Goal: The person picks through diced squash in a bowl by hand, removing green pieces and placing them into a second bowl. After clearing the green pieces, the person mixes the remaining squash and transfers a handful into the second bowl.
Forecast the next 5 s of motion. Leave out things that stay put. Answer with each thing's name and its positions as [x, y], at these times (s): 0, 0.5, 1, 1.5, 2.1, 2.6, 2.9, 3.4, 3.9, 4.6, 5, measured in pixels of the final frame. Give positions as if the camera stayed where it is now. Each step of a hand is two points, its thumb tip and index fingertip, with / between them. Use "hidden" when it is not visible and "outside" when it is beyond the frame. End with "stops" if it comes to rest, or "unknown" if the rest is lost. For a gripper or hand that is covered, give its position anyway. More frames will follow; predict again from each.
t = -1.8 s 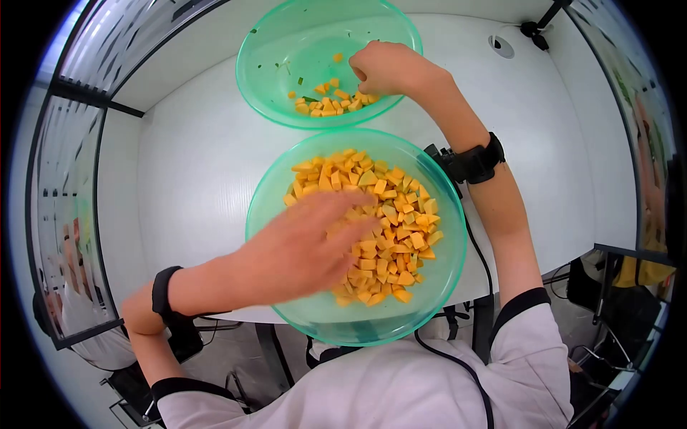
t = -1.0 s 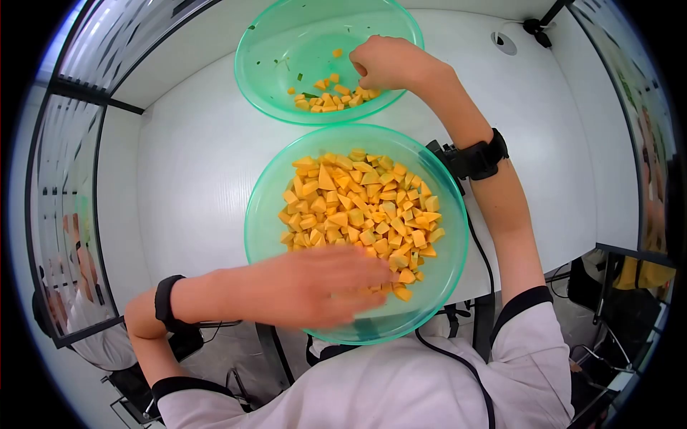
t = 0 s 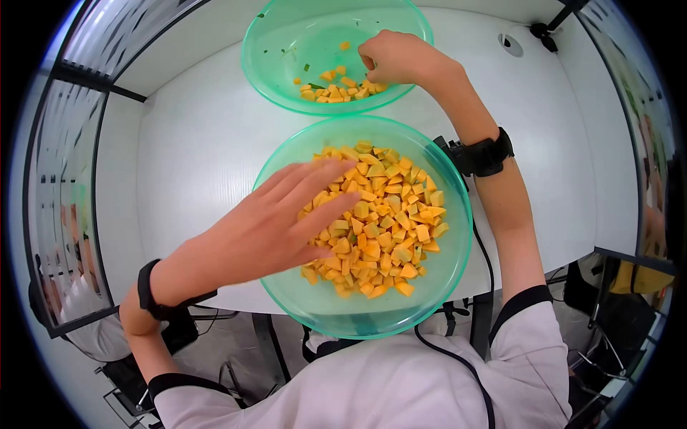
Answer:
pile of diced squash: [367, 220] [364, 219] [362, 221] [361, 220] [349, 229] [354, 227] [343, 232] [348, 226] [345, 231] [345, 230] [339, 234]
left hand: [327, 252]/[355, 204] [305, 310]/[333, 294] [337, 234]/[369, 180] [315, 294]/[358, 259] [285, 207]/[292, 199] [298, 187]/[320, 162] [285, 175]/[314, 159] [273, 169]/[302, 144] [270, 157]/[294, 132] [278, 159]/[295, 135] unknown
right hand: [379, 77]/[381, 70] [377, 76]/[381, 69] [376, 71]/[373, 62] [368, 64]/[363, 55] [352, 214]/[316, 183] [394, 322]/[350, 296] [357, 271]/[313, 215] [347, 308]/[301, 281] [327, 247]/[295, 194] [352, 309]/[302, 292] [358, 254]/[307, 207]

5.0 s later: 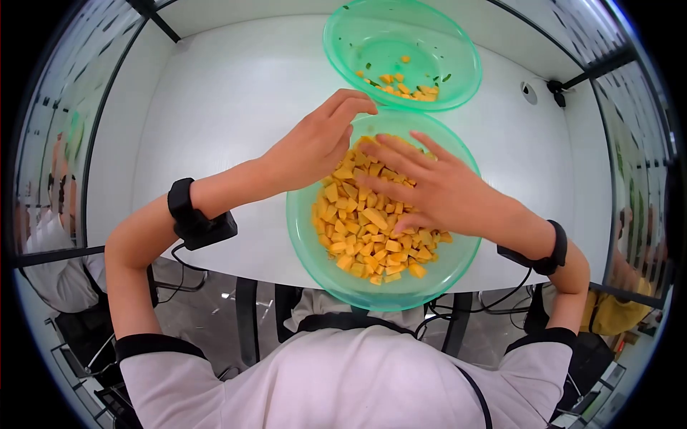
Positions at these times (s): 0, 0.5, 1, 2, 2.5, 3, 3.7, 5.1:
right hand: [393, 232]/[363, 178] [445, 262]/[433, 216] [474, 199]/[484, 192] [459, 182]/[462, 171] [468, 179]/[462, 164] [469, 180]/[463, 165] [467, 180]/[462, 168] [453, 170]/[461, 162]

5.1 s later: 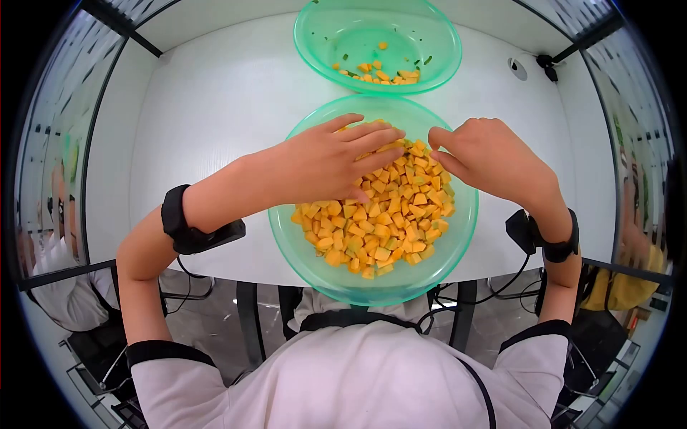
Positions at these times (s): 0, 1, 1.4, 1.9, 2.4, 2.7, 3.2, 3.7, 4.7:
small orange squash cube: [382, 45] [382, 45] [383, 46] [393, 56] [409, 73] hidden hidden hidden hidden
left hand: [362, 198]/[400, 154] [343, 46]/[335, 44] [348, 51]/[338, 53] [340, 54]/[347, 47] [327, 66]/[334, 55] [322, 77]/[326, 67] [351, 69]/[353, 62] [357, 61]/[364, 55] [348, 75]/[358, 70]
right hand: [439, 154]/[447, 145] [416, 64]/[415, 58] [396, 50]/[387, 41] [401, 57]/[395, 54] [418, 76]/[416, 65] [424, 120]/[410, 102] [429, 52]/[425, 47] [421, 64]/[413, 60] [404, 65]/[403, 60]

